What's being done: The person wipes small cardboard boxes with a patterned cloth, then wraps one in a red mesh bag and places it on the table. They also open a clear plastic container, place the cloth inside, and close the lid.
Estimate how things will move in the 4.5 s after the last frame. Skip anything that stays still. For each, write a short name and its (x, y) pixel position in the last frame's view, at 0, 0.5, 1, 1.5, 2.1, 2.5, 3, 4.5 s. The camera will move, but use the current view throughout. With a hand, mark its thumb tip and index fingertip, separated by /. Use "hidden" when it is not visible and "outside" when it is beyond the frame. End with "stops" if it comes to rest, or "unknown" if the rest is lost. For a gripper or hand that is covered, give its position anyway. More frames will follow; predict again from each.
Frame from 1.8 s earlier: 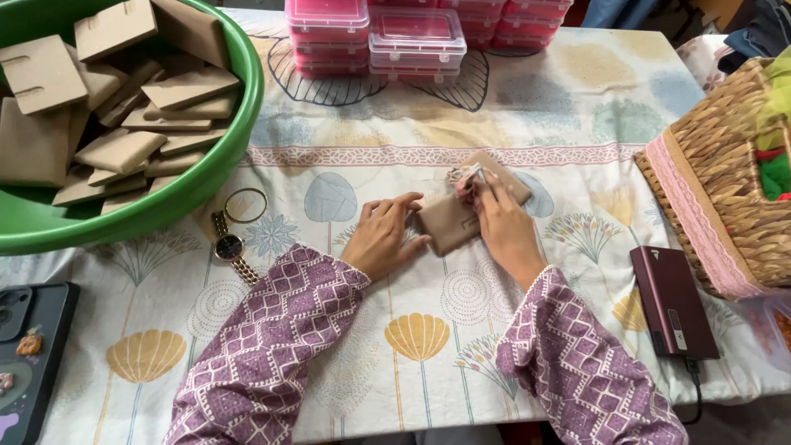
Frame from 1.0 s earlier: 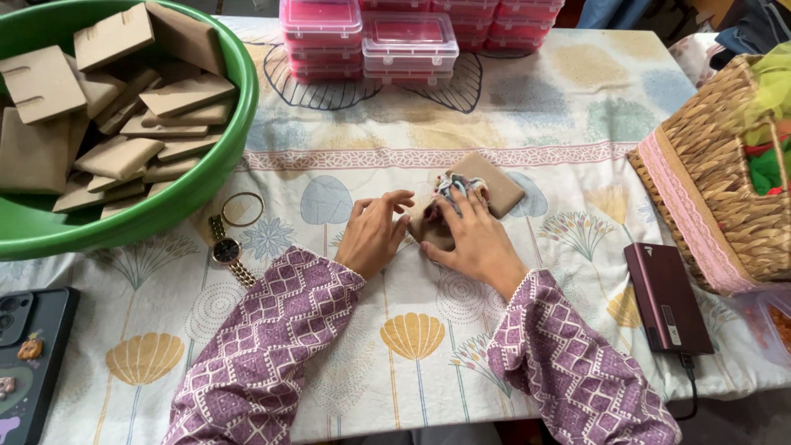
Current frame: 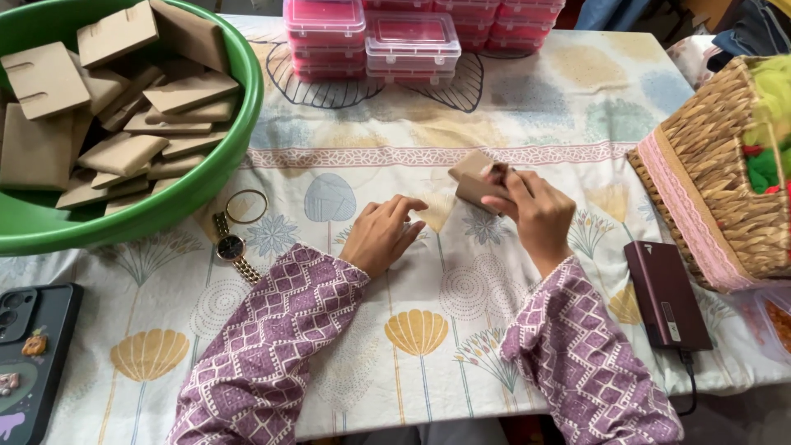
light blue floral cloth: (498, 176) (493, 216) (476, 198) (471, 184) (445, 223) (430, 210) (417, 221) (430, 230)
small flat cardboard box: (478, 189) (457, 197) (444, 210) (444, 206) (457, 208) (423, 227) (441, 213) (432, 247)
left hand: (423, 225)/(421, 208) (437, 256)/(416, 195) (431, 236)/(415, 195) (427, 235)/(413, 195) (429, 227)/(405, 185) (439, 271)/(413, 199) (426, 265)/(409, 202) (413, 234)/(403, 215)
right hand: (484, 193)/(508, 178) (493, 186)/(492, 175) (463, 203)/(474, 187) (431, 228)/(466, 170) (436, 235)/(430, 213) (431, 228)/(433, 215) (419, 250)/(411, 241) (445, 238)/(437, 215)

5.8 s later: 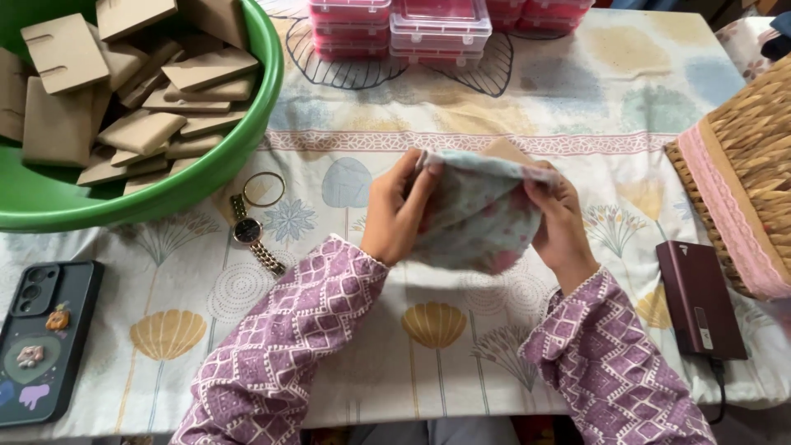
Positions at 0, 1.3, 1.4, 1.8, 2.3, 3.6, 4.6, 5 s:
light blue floral cloth: (477, 210) (460, 210) (457, 211) (456, 212) (459, 186) (444, 210) (457, 195) (441, 208)
small flat cardboard box: (451, 240) (451, 240) (451, 240) (451, 240) (451, 240) (469, 205) (453, 218) (444, 226)
left hand: (433, 170)/(430, 171) (408, 180)/(416, 173) (400, 177)/(416, 173) (437, 198)/(411, 159) (417, 173)/(391, 147) (448, 252)/(437, 189) (453, 256)/(432, 182) (452, 256)/(433, 183)
right hand: (532, 180)/(524, 178) (507, 194)/(500, 190) (508, 197)/(488, 196) (478, 199)/(467, 173) (501, 191)/(495, 179) (449, 242)/(438, 215) (477, 214)/(461, 195) (458, 222)/(446, 204)

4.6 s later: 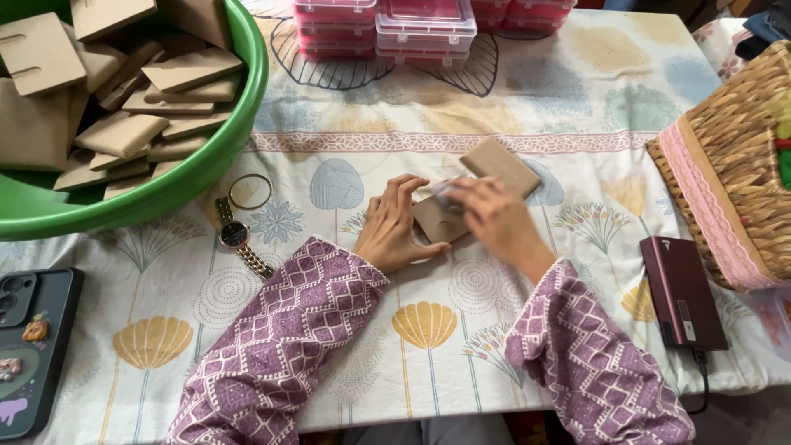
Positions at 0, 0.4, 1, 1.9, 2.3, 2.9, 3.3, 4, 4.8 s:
light blue floral cloth: (447, 193) (431, 205) (462, 190) (435, 214) (424, 210) (430, 202) (424, 210) (456, 188) (450, 212)
right hand: (467, 211)/(451, 192) (448, 220)/(436, 202) (473, 205)/(459, 186) (444, 232)/(436, 227) (438, 224)/(427, 210) (448, 217)/(434, 209) (435, 227)/(430, 211) (461, 204)/(456, 188) (462, 224)/(457, 215)

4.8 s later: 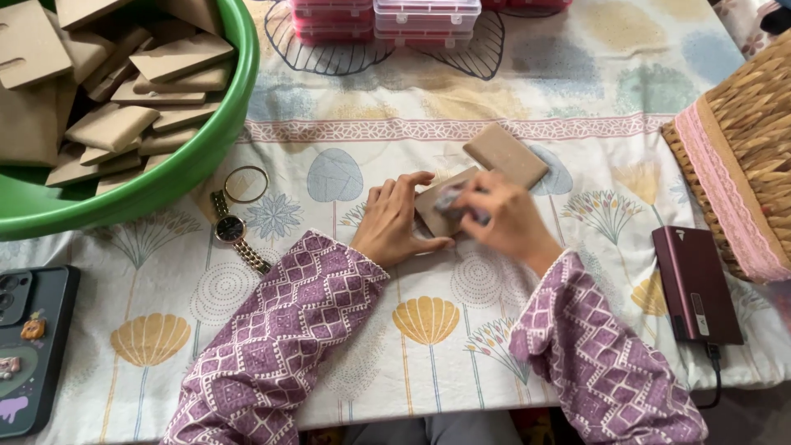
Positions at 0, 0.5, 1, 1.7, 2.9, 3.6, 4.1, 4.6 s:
light blue floral cloth: (455, 204) (478, 195) (501, 189) (462, 185) (480, 194) (425, 210) (428, 206) (455, 204)
left hand: (448, 250)/(428, 175) (449, 238)/(435, 200) (427, 195)/(425, 185) (446, 242)/(426, 182) (444, 239)/(426, 181) (438, 236)/(422, 180) (439, 236)/(422, 179) (447, 239)/(424, 181)
right hand: (467, 217)/(461, 207) (473, 226)/(464, 189) (476, 191)/(488, 178) (465, 198)/(457, 180) (489, 198)/(491, 198) (441, 230)/(428, 218) (445, 225)/(434, 214) (464, 215)/(463, 211)

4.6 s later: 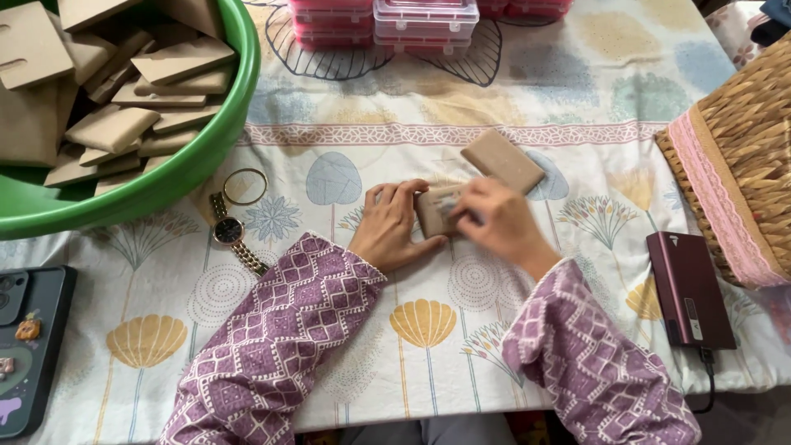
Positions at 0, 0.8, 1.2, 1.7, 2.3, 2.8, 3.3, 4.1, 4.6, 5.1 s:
light blue floral cloth: (452, 208) (427, 217) (430, 225) (424, 216) (511, 175) (525, 171) (513, 178) (565, 160) (573, 162) (500, 197)
small flat cardboard box: (440, 213) (452, 200) (449, 202) (452, 201) (450, 198) (450, 217) (442, 220) (446, 230) stops
small flat cardboard box: (503, 162) (503, 162) (503, 162) (503, 162) (503, 162) (491, 161) (484, 173) (522, 156) (530, 151) (448, 204)
left hand: (444, 242)/(421, 184) (437, 239)/(419, 187) (433, 238)/(420, 185) (442, 241)/(422, 186) (435, 232)/(423, 188) (404, 204)/(424, 195) (408, 200)/(408, 186) (413, 203)/(406, 185) (413, 204)/(407, 184) (412, 214)/(409, 174)
right hand: (461, 218)/(460, 214) (440, 227)/(436, 222) (427, 242)/(429, 228) (435, 234)/(429, 225) (491, 192)/(507, 154) (498, 177)/(516, 154) (482, 196)/(506, 161) (550, 149)/(551, 141) (547, 150)/(555, 144) (470, 206)/(472, 189)

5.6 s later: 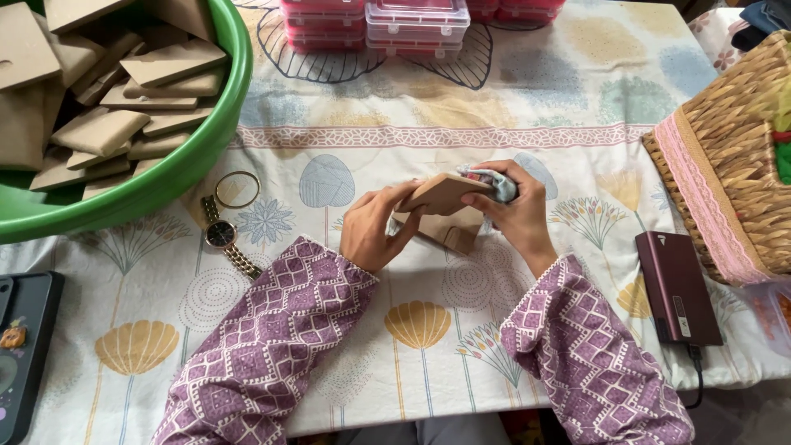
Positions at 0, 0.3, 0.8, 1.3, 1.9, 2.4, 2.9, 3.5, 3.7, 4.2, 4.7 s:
light blue floral cloth: (494, 184) (499, 181) (478, 193) (471, 207) (471, 207) (469, 204) (504, 203) (502, 198) (497, 202) stops
small flat cardboard box: (447, 227) (447, 227) (447, 227) (447, 227) (423, 232) (439, 212) (457, 189) (451, 184) (449, 180) stops
left hand: (418, 214)/(416, 181) (411, 206)/(402, 185) (429, 212)/(427, 192) (408, 196)/(405, 169) (407, 189)/(402, 184) (411, 188)/(388, 153) (408, 191)/(385, 173) (403, 207)/(399, 165) (393, 209)/(399, 160) (388, 203)/(394, 156) (400, 200)/(391, 155)
right hand: (462, 196)/(474, 171) (488, 167)/(488, 163) (448, 213)/(467, 179) (452, 252)/(455, 190) (452, 253)/(454, 190) (447, 238)/(457, 182) (476, 217)/(472, 186) (473, 210)/(483, 191) (471, 208)/(482, 192) (465, 207)/(474, 191) (468, 204)/(483, 199)

